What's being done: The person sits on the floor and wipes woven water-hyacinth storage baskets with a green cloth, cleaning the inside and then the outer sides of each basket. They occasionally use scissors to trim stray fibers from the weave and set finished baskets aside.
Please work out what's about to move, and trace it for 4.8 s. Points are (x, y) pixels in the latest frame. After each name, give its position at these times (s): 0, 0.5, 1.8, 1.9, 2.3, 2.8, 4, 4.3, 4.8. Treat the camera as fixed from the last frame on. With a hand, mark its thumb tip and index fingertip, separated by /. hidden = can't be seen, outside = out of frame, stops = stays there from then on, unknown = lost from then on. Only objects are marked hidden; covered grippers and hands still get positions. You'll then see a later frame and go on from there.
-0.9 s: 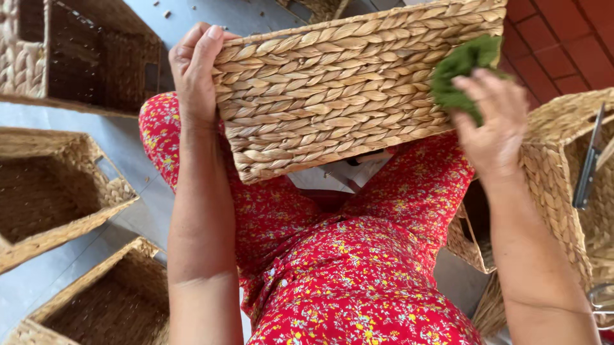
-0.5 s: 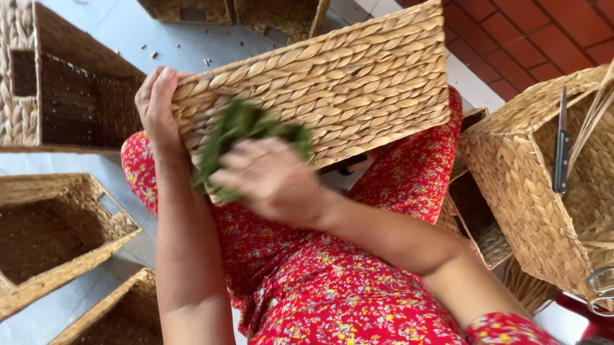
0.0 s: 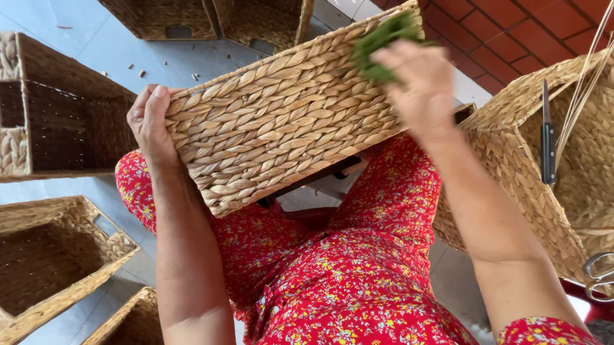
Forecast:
woven water-hyacinth basket: (296, 110) (309, 102) (301, 112) (301, 114) (301, 112) (309, 110) (307, 108) (307, 105) (300, 106)
green cloth: (386, 48) (209, 116) (317, 139) (382, 105) (310, 133) (323, 100) (412, 34) (230, 153) (411, 55)
left hand: (159, 88)/(174, 100) (150, 86)/(170, 93) (152, 90)/(172, 95) (154, 88)/(175, 94) (148, 88)/(171, 94) (165, 96)/(177, 105) (167, 96)/(181, 101) (160, 94)/(168, 111) (160, 88)/(166, 109)
right hand: (379, 75)/(372, 61) (217, 159)/(193, 133) (342, 178)/(315, 169) (388, 146)/(370, 129) (310, 178)/(289, 166) (347, 132)/(326, 113) (399, 53)/(407, 33) (243, 188)/(217, 177) (402, 92)/(393, 72)

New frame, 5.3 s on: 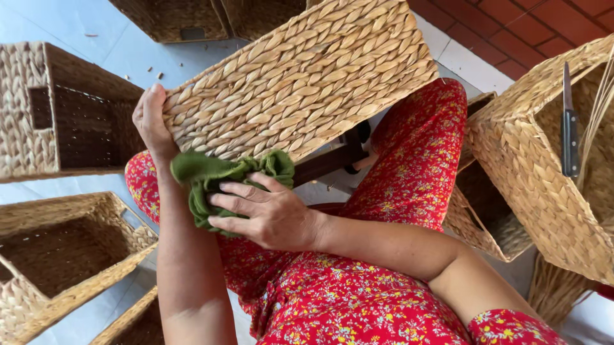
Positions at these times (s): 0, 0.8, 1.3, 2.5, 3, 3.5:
woven water-hyacinth basket: (296, 96) (302, 89) (307, 87) (305, 95) stops
green cloth: (228, 184) (263, 142) (401, 49) (286, 79) (322, 87) (231, 168)
left hand: (156, 87)/(165, 105) (160, 89)/(167, 106) (179, 87)/(186, 105) (171, 90)/(173, 111) (171, 91)/(172, 115) (165, 93)/(166, 120)
right hand: (245, 218)/(218, 214) (269, 190)/(236, 170) (398, 59)/(378, 30) (268, 136)/(244, 123) (337, 117)/(311, 111) (237, 204)/(213, 199)

